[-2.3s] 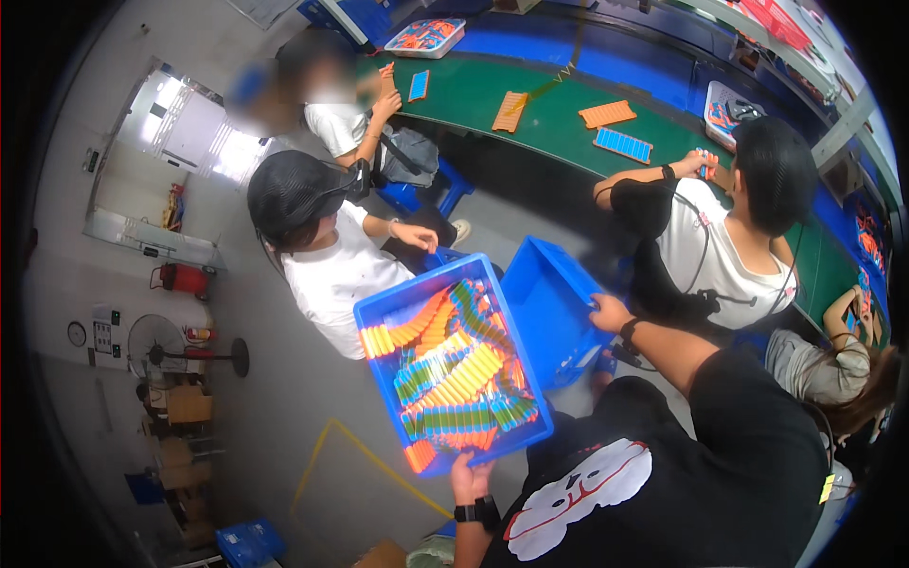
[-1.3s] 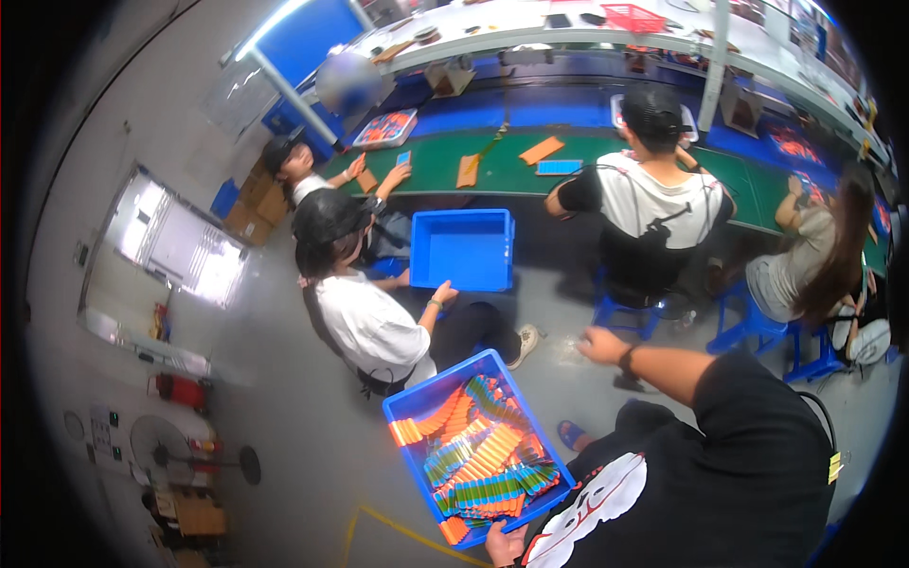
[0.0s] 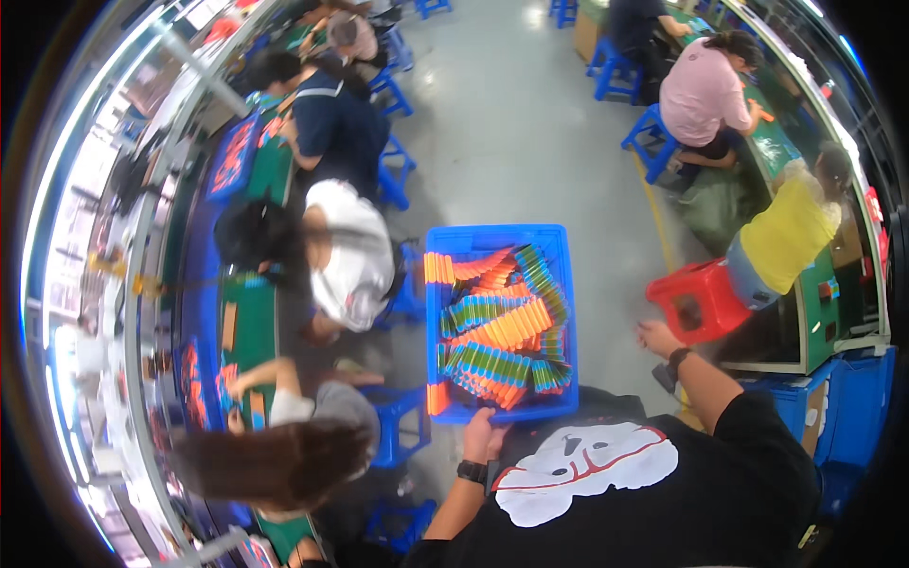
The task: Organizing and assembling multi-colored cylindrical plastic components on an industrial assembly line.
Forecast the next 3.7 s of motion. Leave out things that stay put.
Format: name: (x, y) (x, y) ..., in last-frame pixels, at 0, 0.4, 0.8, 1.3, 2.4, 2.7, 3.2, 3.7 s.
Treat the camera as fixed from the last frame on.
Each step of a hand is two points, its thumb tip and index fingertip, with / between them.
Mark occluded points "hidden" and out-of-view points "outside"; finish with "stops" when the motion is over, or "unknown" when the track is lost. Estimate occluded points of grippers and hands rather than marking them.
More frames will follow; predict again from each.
blue bin filled with colored strips: (501, 324) (524, 188) (505, 105) (485, 42) outside outside outside outside
long strip of orange cylinders: (438, 398) (454, 210) (451, 108) (442, 38) outside outside outside outside
left hand: (492, 408)/(495, 398) (495, 245)/(497, 242) (486, 135)/(487, 140) (468, 56)/(471, 60) outside outside outside outside
right hand: (637, 329)/(632, 332) (649, 347)/(650, 357) (584, 106)/(583, 113) (607, 137)/(610, 138) (507, 8)/(510, 11) (511, 13)/(513, 16) outside outside

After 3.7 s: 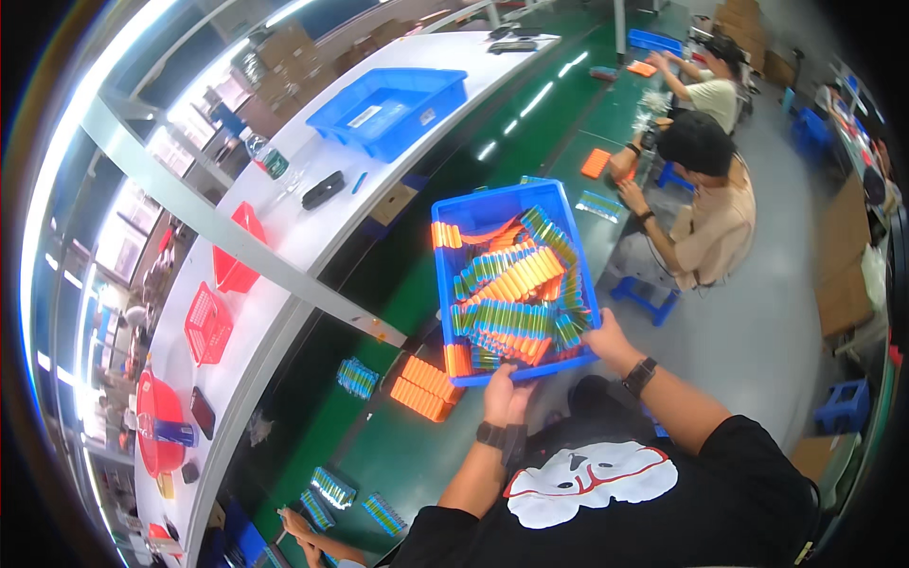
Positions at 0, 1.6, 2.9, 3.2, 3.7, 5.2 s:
blue bin filled with colored strips: (516, 284) (425, 272) (427, 237) stops
long strip of orange cylinders: (457, 359) (386, 323) (417, 279) stops
left hand: (513, 367)/(515, 358) (446, 298)/(430, 304) (606, 418)/(602, 417) (616, 393)/(614, 393) (601, 367)/(598, 366) (583, 371)/(580, 362)
right hand: (582, 335)/(588, 318) (530, 230)/(530, 236) (582, 267)/(578, 265) (585, 268)/(582, 265) (583, 270)/(581, 267) (565, 268)/(560, 268)

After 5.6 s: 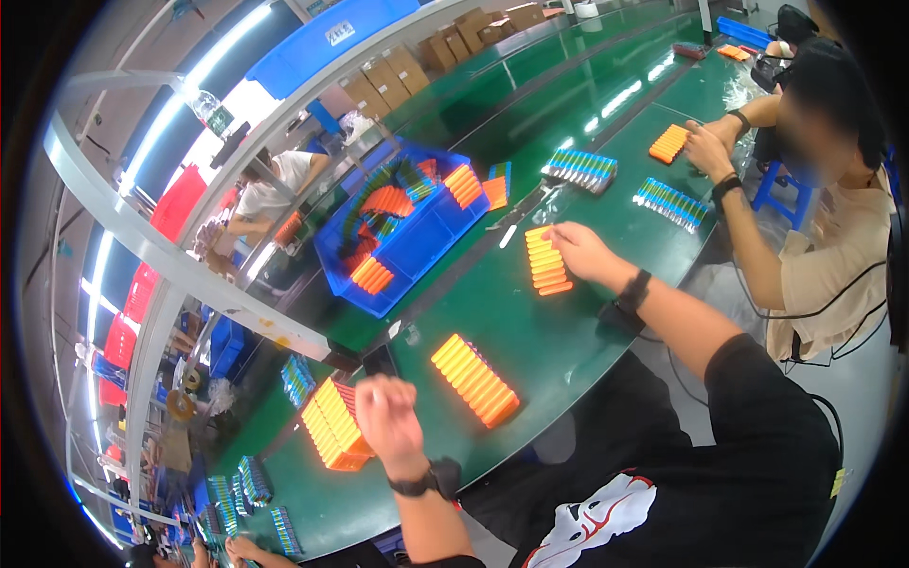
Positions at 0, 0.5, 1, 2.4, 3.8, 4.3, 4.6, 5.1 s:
long strip of orange cylinders: (371, 273) (371, 273) (368, 277) (373, 268) (369, 292) (364, 299) (362, 303) (354, 311)
left hand: (379, 396)/(384, 398) (376, 299)/(372, 295) (387, 301)/(377, 291) (375, 292)/(369, 287) (400, 334)/(393, 311) (418, 345)/(394, 311) stops
right hand: (548, 240)/(544, 242) (436, 249)/(437, 252) (423, 285)/(423, 286) (402, 301)/(397, 294) (421, 342)/(433, 350) (446, 344)/(450, 338) (436, 318)/(429, 311) (433, 345)/(430, 336)

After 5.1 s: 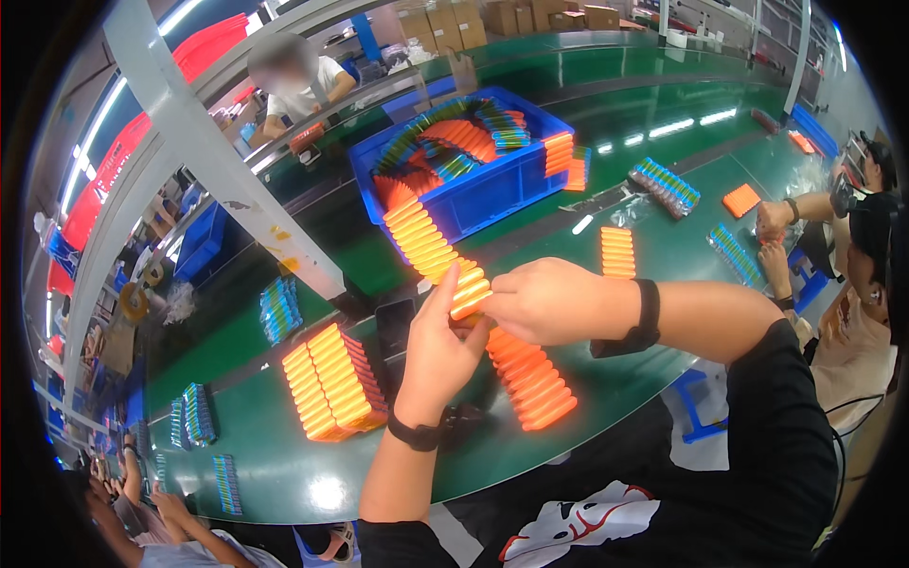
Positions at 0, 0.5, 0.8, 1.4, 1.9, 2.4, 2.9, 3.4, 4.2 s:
long strip of orange cylinders: (433, 256) (430, 256) (432, 255) (434, 257) (432, 256) (432, 258) (434, 254) (432, 255) (405, 247)
left hand: (485, 320)/(457, 263) (479, 323)/(455, 268) (483, 322)/(458, 271) (484, 327)/(461, 276) (478, 329)/(460, 278) (480, 326)/(458, 275) (483, 327)/(458, 270) (482, 329)/(461, 272) (460, 310)/(421, 259)
right hand: (504, 323)/(505, 313) (497, 331)/(496, 320) (502, 331)/(497, 322) (502, 335)/(496, 328) (500, 339)/(492, 329) (510, 330)/(503, 320) (507, 319)/(503, 311) (499, 330)/(498, 319) (568, 266)/(569, 262)

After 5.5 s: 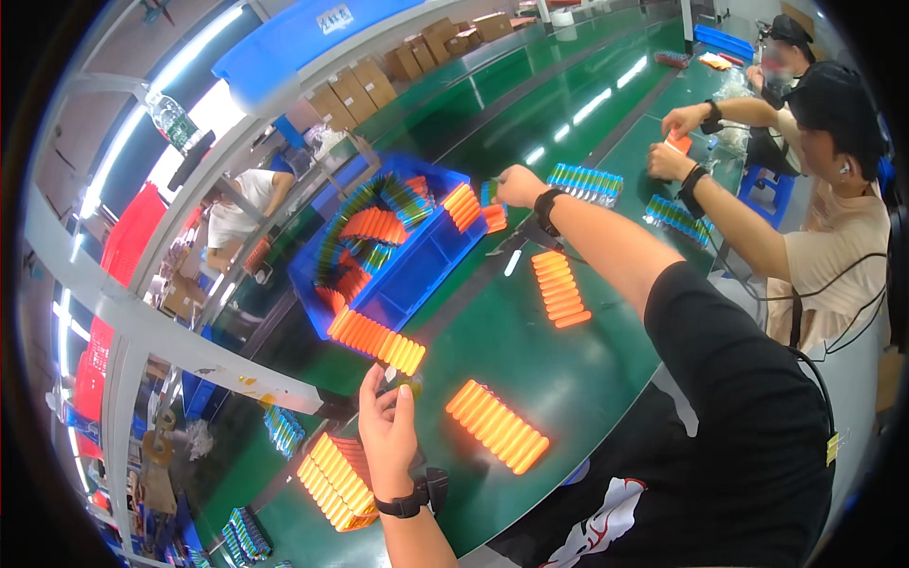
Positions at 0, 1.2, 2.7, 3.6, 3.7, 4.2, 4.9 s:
long strip of orange cylinders: (493, 210) (500, 155) (460, 446) (428, 366) (427, 368) (437, 391) (461, 395)
left hand: (406, 389)/(378, 366) (436, 404)/(414, 375) (417, 532)/(447, 507) (327, 448)/(361, 417) (330, 455)/(361, 419) (325, 442)/(348, 407) (389, 327)/(404, 338)
right hand: (497, 203)/(503, 196) (500, 149)/(502, 149) (481, 319)/(475, 309) (500, 293)/(500, 296) (502, 298)/(504, 302) (535, 378)/(508, 358) (549, 461)/(525, 462)

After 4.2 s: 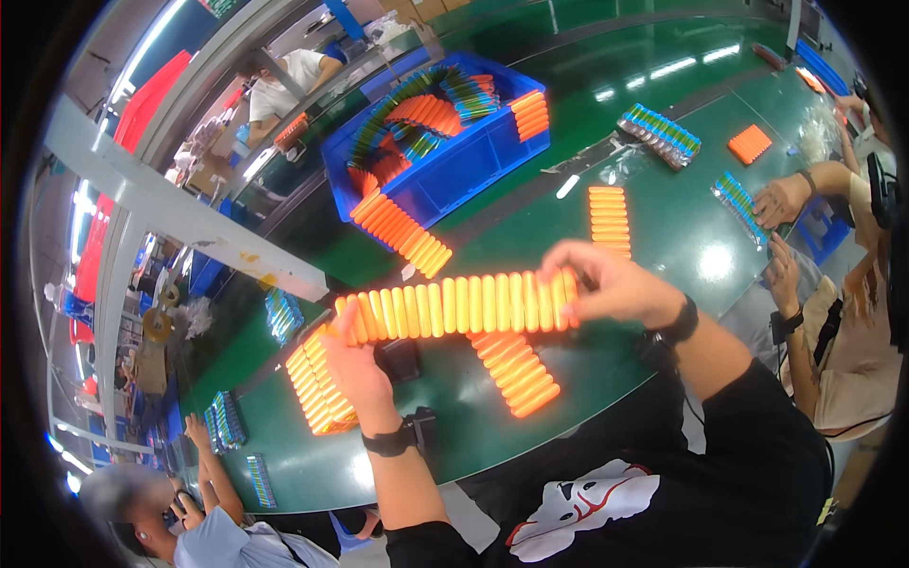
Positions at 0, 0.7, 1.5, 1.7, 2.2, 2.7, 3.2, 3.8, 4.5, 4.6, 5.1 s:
long strip of orange cylinders: (457, 305) (481, 316) (482, 321) (484, 325) (530, 397) (541, 406) (539, 402) (536, 399) (530, 395) stops
left hand: (318, 337)/(352, 302) (416, 221)/(430, 237) (414, 224)/(431, 241) (404, 224)/(431, 243) (451, 309)/(482, 312) (468, 330)/(490, 316) (448, 316)/(493, 317) (461, 309)/(494, 314) (452, 320)/(496, 310) (452, 321)/(495, 309) (453, 321)/(492, 302)
right hand: (566, 318)/(542, 287) (552, 414)/(526, 407) (553, 416)/(525, 405) (564, 432)/(531, 417) (612, 509)/(584, 506) (608, 516)/(585, 512) (610, 513)/(588, 508) stops

